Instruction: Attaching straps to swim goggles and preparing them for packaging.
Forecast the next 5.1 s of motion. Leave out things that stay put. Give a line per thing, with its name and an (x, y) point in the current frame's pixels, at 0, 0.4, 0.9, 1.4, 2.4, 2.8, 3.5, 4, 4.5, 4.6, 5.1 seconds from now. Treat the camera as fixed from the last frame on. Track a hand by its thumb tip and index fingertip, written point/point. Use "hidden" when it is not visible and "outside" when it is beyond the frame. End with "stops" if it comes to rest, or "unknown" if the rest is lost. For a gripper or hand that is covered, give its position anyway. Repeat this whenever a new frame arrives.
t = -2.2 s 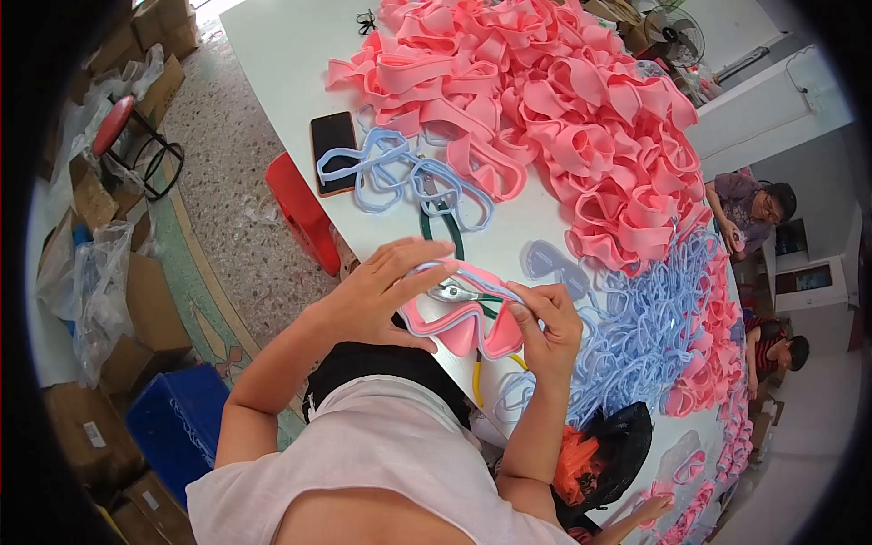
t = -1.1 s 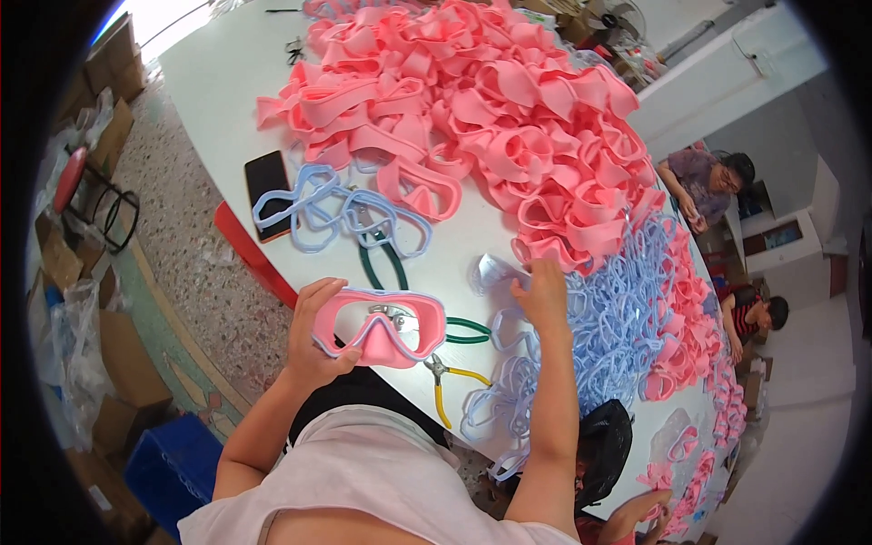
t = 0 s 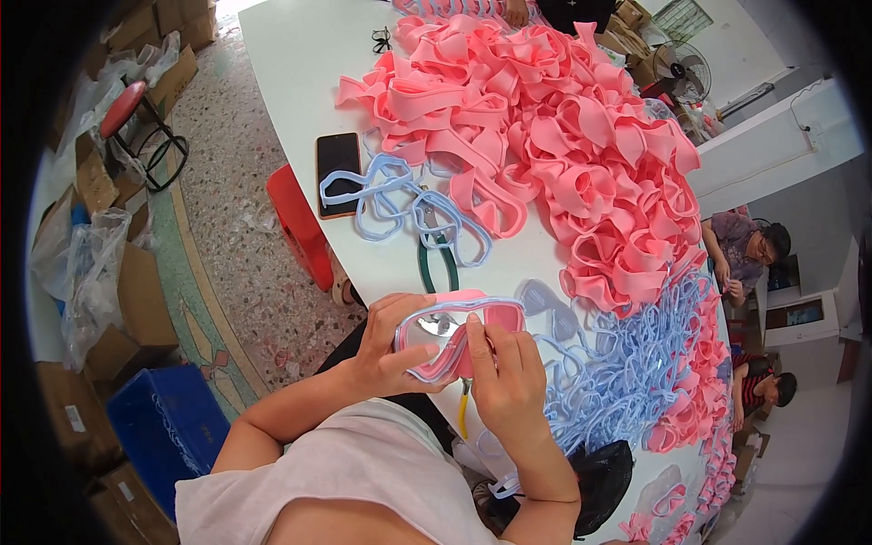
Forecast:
pink goggle skirt with blue rim: (459, 335) (455, 360) (456, 333) (449, 344) (452, 330) (451, 303) (453, 313) (445, 319) (462, 352) stops
clear goggle lens: (458, 337) (453, 354) (457, 331) (451, 340) (453, 324) (451, 298) (454, 306) (446, 315) (464, 347) (466, 349) (459, 352)
left hand: (454, 367)/(431, 344) (432, 385)/(425, 367) (443, 366)/(455, 307) (451, 352)/(450, 325) (421, 322)/(438, 278) (410, 303)/(414, 255) (418, 307)/(414, 267) (421, 302)/(422, 271) (422, 376)/(470, 349) (422, 368)/(473, 348) (423, 356)/(474, 350)
right hand: (481, 354)/(480, 316) (466, 363)/(471, 331) (473, 336)/(482, 323) (470, 341)/(479, 331) (480, 332)/(491, 311) (501, 332)/(505, 320) (503, 333)/(509, 319) (487, 343)/(488, 326) (494, 349)/(492, 331) (492, 349)/(490, 330) (491, 351)/(485, 328)

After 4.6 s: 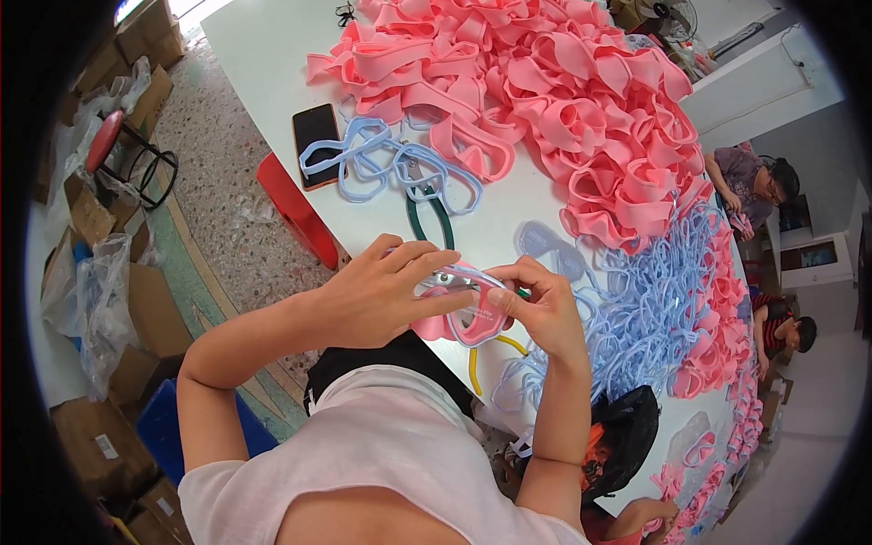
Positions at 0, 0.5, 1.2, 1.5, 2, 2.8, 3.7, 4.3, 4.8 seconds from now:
pink goggle skirt with blue rim: (459, 302) (453, 304) (464, 301) (465, 302) (464, 309) (448, 295) (439, 298) (430, 270) (436, 286)
clear goggle lens: (459, 296) (453, 300) (464, 299) (465, 298) (464, 304) (448, 291) (439, 294) (434, 263) (438, 279)
left hand: (419, 323)/(467, 295) (418, 310)/(469, 296) (422, 310)/(480, 292) (424, 310)/(480, 292) (420, 316)/(477, 299) (419, 305)/(463, 286) (401, 317)/(429, 299) (411, 265)/(440, 244) (433, 275)/(442, 267)
right hand: (489, 294)/(485, 275) (488, 297)/(480, 273) (501, 339)/(481, 266) (505, 336)/(477, 270) (522, 332)/(478, 280) (493, 304)/(497, 279) (480, 303)/(483, 275) (473, 279)/(480, 262) (455, 281)/(468, 267)

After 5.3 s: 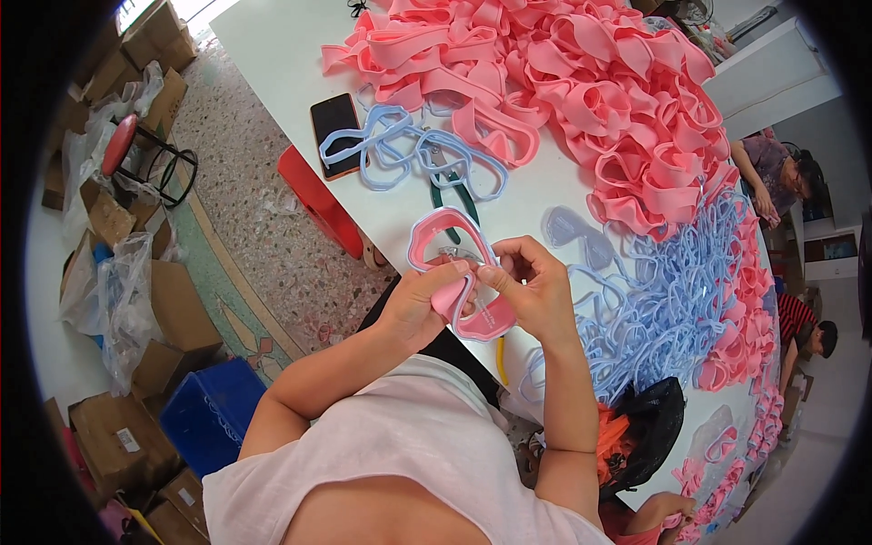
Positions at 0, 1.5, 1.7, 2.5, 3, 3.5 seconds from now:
pink goggle skirt with blue rim: (461, 274) (480, 260) (476, 274) (461, 274) (446, 259) (439, 247)
clear goggle lens: (465, 267) (480, 252) (476, 264) (462, 270) (447, 254) (441, 240)
left hand: (460, 262)/(471, 261) (440, 251)/(436, 208) (444, 291)/(460, 238) (435, 296)/(444, 241) (426, 284)/(419, 228) (415, 270)/(402, 215)
right hand: (482, 271)/(492, 255) (531, 272)/(534, 250) (527, 279)/(526, 257) (512, 324)/(519, 313) (625, 291)/(635, 277) (571, 329)/(581, 329)

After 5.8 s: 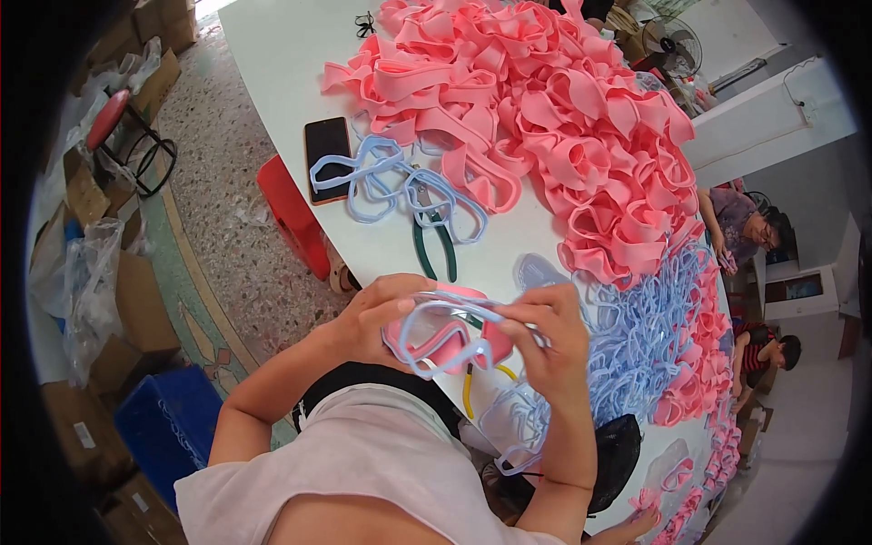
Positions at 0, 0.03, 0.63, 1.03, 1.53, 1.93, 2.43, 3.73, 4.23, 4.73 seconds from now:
pink goggle skirt with blue rim: (447, 330) (447, 332) (445, 346) (454, 325) (459, 331) (453, 328) (428, 322) (353, 288) (364, 297) (324, 281)
light blue outer goggle frame: (470, 334) (454, 334) (448, 352) (456, 344) (456, 341) (449, 339) (424, 332) (353, 298) (363, 307) (325, 288)
green pliers with taped jaws: (431, 232) (431, 232) (431, 232) (431, 232) (431, 232) (431, 232) (431, 232) (437, 278) (435, 291) (441, 262)
left hand: (429, 373)/(419, 304) (430, 377)/(422, 310) (431, 385)/(426, 355) (428, 381)/(447, 326) (441, 356)/(445, 328) (432, 354)/(439, 324) (405, 340)/(409, 319) (336, 307)/(333, 284) (351, 320)/(350, 294) (304, 298)/(299, 278)
right hand: (517, 323)/(522, 308) (501, 320)/(506, 304) (474, 353)/(470, 321) (477, 354)/(480, 326) (467, 354)/(472, 330) (461, 351)/(466, 326) (447, 338)/(454, 313) (508, 293)/(477, 243) (522, 290)/(494, 232) (482, 276)/(478, 255)

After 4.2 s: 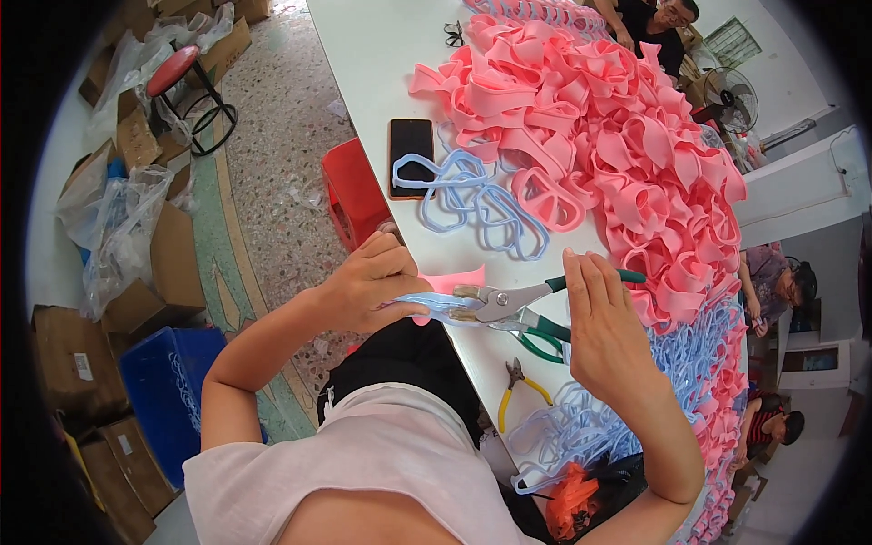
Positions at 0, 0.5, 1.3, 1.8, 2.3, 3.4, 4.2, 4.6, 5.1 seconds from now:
pink goggle skirt with blue rim: (439, 296) (398, 273) (395, 278) (422, 291) (430, 310) (426, 289) (475, 304) (486, 291) (480, 317)
clear goggle lens: hidden hidden hidden hidden hidden (426, 285) (465, 286) (486, 287) hidden
light blue outer goggle frame: (436, 305) (397, 280) (392, 284) (420, 298) (431, 315) (426, 285) (477, 299) (489, 288) (478, 321)
green pliers with taped jaws: (529, 300) (509, 276) (503, 261) stops
green pliers with shiny jaws: (525, 337) (525, 337) (521, 325) (525, 308) (516, 313) (515, 323) (531, 330) (546, 337) (546, 337)
left hand: (421, 316)/(427, 291) (374, 286)/(373, 265) (372, 289)/(370, 268) (400, 301)/(400, 278) (416, 323)/(423, 300) (404, 274)/(406, 263) (470, 295)/(477, 279) (460, 283)/(455, 263) (480, 321)/(492, 299)
right hand: (585, 314)/(572, 257) (537, 297)/(536, 276) (541, 345)/(540, 328) (560, 344)/(543, 299) (562, 314)/(556, 296) (520, 347)/(536, 325) (490, 293)/(492, 273) (512, 299)/(523, 280) (493, 328)/(498, 306)

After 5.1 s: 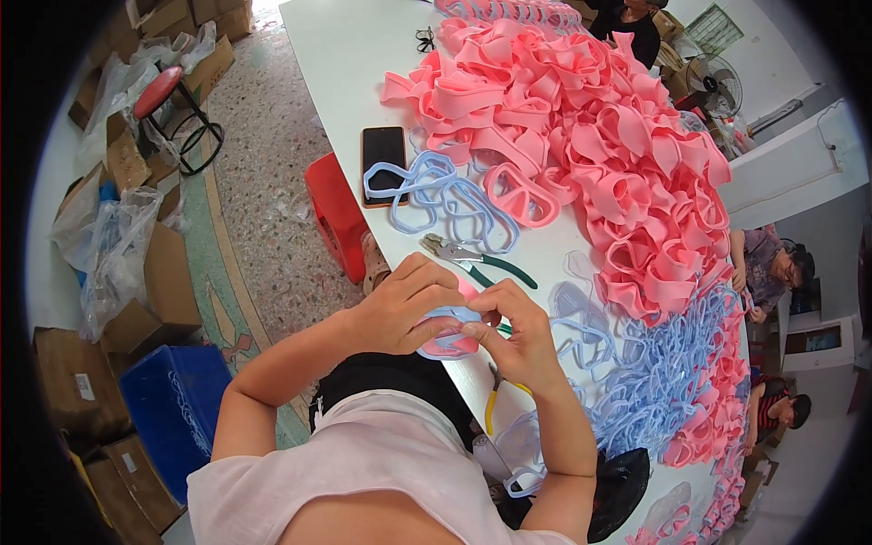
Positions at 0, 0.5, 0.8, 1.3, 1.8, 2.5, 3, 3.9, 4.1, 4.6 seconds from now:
pink goggle skirt with blue rim: (451, 319) (454, 317) (452, 316) (424, 300) (401, 314) (404, 343) (405, 304) (426, 320) (462, 254) (466, 231)
clear goggle lens: hidden hidden hidden (418, 298) (394, 313) (397, 306) (399, 302) (423, 316) (463, 252) (467, 234)
light blue outer goggle frame: (450, 323) (452, 318) (449, 318) (419, 300) (397, 314) (401, 344) (401, 305) (423, 319) (463, 253) (466, 232)
left hand: (452, 323)/(461, 300) (453, 299)/(462, 282) (448, 289)/(453, 276) (411, 248)/(413, 243) (402, 259)/(405, 254) (436, 309)/(438, 302) (395, 238)/(407, 238) (468, 286)/(475, 255) (460, 262)/(457, 232) (469, 265)/(462, 256)
right hand: (466, 330)/(469, 307) (470, 302)/(474, 289) (463, 295)/(466, 281) (525, 355)/(523, 332) (528, 357)/(522, 339) (552, 316)/(546, 302) (521, 342)/(538, 325) (469, 294)/(473, 288) (492, 266)/(494, 265) (490, 270)/(498, 269)

